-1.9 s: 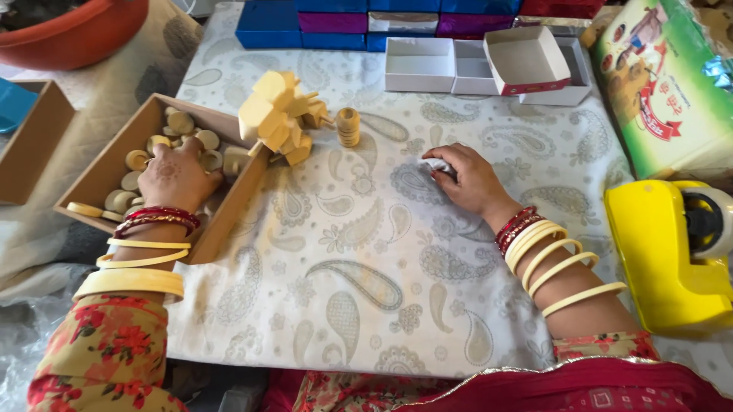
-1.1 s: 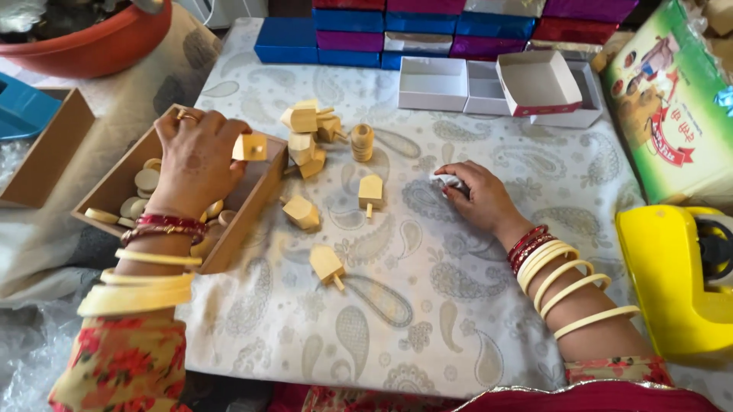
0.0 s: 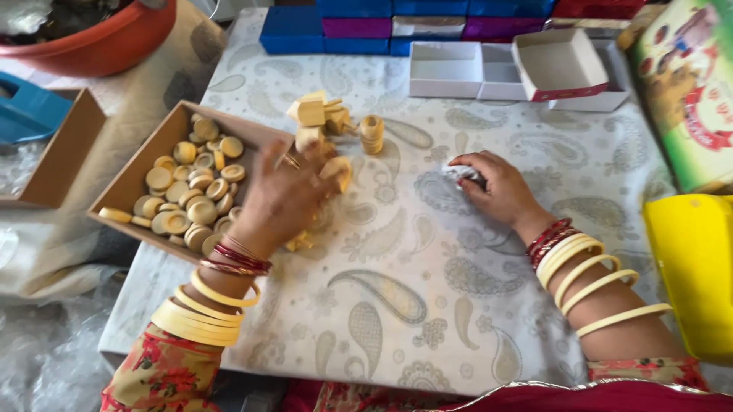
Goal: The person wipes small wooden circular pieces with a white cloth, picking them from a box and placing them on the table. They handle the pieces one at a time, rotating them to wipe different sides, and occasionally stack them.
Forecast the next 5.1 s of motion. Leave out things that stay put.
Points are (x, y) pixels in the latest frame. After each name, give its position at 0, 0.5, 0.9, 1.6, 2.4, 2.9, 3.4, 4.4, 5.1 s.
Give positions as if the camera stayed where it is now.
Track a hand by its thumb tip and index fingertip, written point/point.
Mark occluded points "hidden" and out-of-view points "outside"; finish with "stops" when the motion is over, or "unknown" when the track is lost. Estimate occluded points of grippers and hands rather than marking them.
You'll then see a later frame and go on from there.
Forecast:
white cloth: (460, 173) (459, 173) (453, 178) (508, 150) (489, 168) (466, 186) (476, 185) (482, 186) (465, 182)
wooden spinning top: (295, 238) (282, 220) stops
small wooden disc: hidden hidden hidden hidden (425, 189) (428, 174) stops
left hand: (327, 202)/(349, 180) (243, 199)/(236, 162) (253, 158)/(245, 142) (470, 211)/(469, 179) (430, 201)/(440, 179) (438, 181)/(431, 158) (439, 180)/(440, 165) (469, 223)/(472, 191) (455, 181)/(460, 156)
right hand: (461, 184)/(455, 165) (458, 183)/(453, 167) (456, 186)/(450, 169) (501, 151)/(503, 139) (510, 177)/(484, 167) (475, 201)/(456, 174) (477, 204)/(471, 194) (482, 197)/(483, 177) (457, 200)/(462, 168)

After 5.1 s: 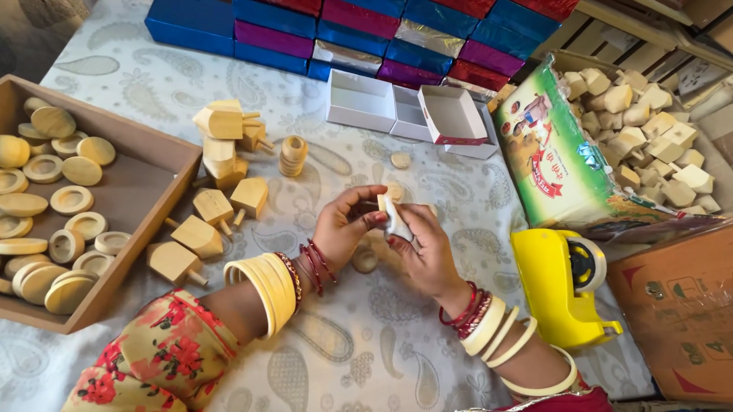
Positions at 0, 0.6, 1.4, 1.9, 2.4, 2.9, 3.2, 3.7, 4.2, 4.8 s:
white cloth: (396, 220) (399, 212) (398, 217) (399, 223) (423, 205) (401, 224) (404, 247) (402, 244) (403, 243) (400, 221)
small wooden disc: (384, 205) (382, 213) (382, 218) (382, 221) (378, 205) (385, 214) (388, 230) (380, 233) (379, 218) (363, 205)
left hand: (381, 216)/(384, 192) (375, 218)/(384, 205) (382, 225)/(378, 217) (389, 234)/(379, 211) (376, 210)/(378, 191) (382, 227)/(389, 202) (375, 246)/(387, 227) (378, 224)/(383, 226) (391, 229)/(394, 209) (364, 207)/(373, 193)
right hand: (389, 237)/(392, 205) (396, 221)/(404, 193) (394, 229)/(392, 205) (400, 236)/(391, 216) (426, 206)/(426, 191) (391, 228)/(398, 218) (397, 238)/(393, 229) (401, 236)/(406, 231) (398, 233)/(390, 223) (400, 224)/(403, 210)

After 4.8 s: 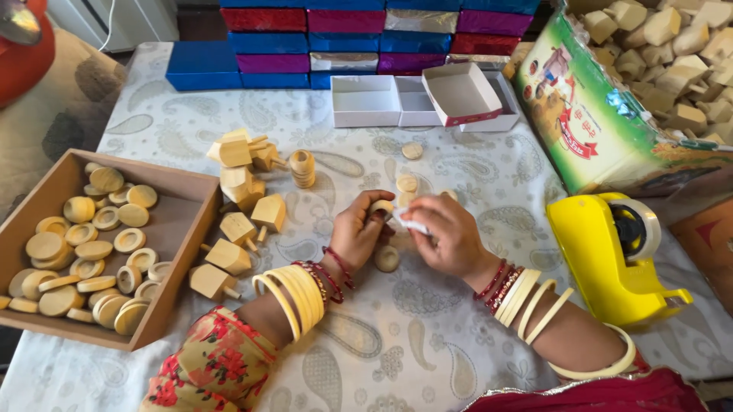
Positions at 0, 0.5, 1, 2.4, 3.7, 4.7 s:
white cloth: (410, 221) (419, 230) (426, 239) hidden (438, 195) hidden
small wooden disc: (381, 209) (372, 243) (372, 243) (372, 243) hidden hidden
small wooden disc: (366, 209) (366, 209) (366, 209) (353, 175) (386, 215) hidden
left hand: (382, 212)/(390, 196) (147, 255)/(150, 235) (136, 274)/(121, 259) (362, 177)/(359, 166) (388, 228)/(390, 190) (398, 233)/(399, 206)
right hand: (412, 224)/(410, 210) (423, 236)/(413, 242) (432, 232)/(419, 236) (425, 170)/(400, 148) (444, 199)/(445, 176) (423, 225)/(410, 215)

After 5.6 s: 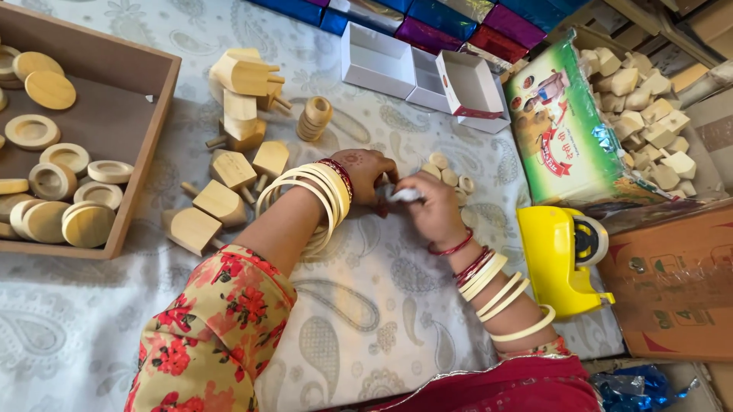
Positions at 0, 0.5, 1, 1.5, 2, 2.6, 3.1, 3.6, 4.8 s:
white cloth: (403, 195) (396, 206) (426, 172) (410, 196) (405, 174) (427, 164) (423, 174) (400, 190) (416, 185)
small wooden disc: hidden hidden (399, 181) (396, 177) (378, 176) (399, 173) (400, 178) (402, 185) hidden
left hand: (382, 219)/(392, 182) (383, 207)/(390, 186) (394, 203)/(401, 174) (390, 193)/(398, 167) (376, 184)/(381, 162) (393, 182)/(392, 172) (394, 187)/(390, 182) (400, 193)/(388, 190) (386, 191)/(384, 186)
right hand: (405, 198)/(399, 192) (413, 211)/(395, 200) (424, 180)/(427, 160) (401, 189)/(398, 184) (408, 198)/(412, 156) (426, 184)/(436, 151) (423, 189)/(426, 159) (404, 193)/(399, 166) (414, 197)/(411, 170)

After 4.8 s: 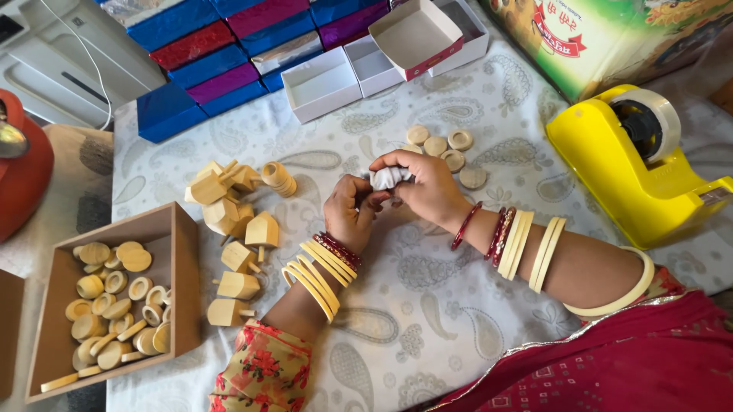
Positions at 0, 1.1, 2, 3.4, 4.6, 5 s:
white cloth: (389, 177) (420, 180) (393, 190) (389, 175) (383, 174) (369, 183)
small wooden disc: hidden hidden hidden (383, 176) (370, 174) (364, 170)
left hand: (377, 193)/(371, 191) (391, 205)/(386, 189) (382, 192)/(389, 187) (385, 188)/(380, 183) (370, 178)/(369, 165) (363, 177)/(361, 169)
right hand: (396, 188)/(373, 169) (434, 184)/(417, 175) (409, 192)/(384, 176) (397, 181)/(375, 160) (386, 187)/(376, 179) (378, 183)/(353, 165)

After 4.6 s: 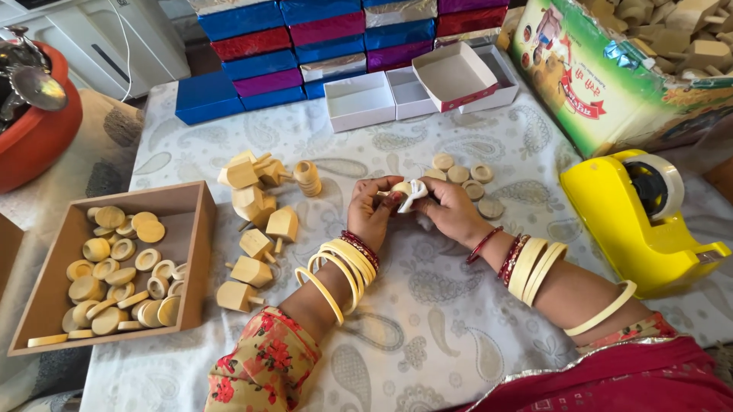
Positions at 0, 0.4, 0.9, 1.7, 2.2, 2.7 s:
white cloth: (412, 192) (404, 197) (413, 206) (411, 197) (427, 196) (422, 167)
left hand: (400, 193)/(400, 182) (391, 192)/(389, 185) (397, 198)/(409, 189) (384, 185)/(393, 176) (409, 208)/(398, 170) (371, 192)/(409, 181)
right hand: (412, 205)/(404, 196) (412, 198)/(394, 177) (426, 204)/(408, 188) (415, 193)/(399, 177) (425, 202)/(428, 182) (450, 189)/(409, 162)

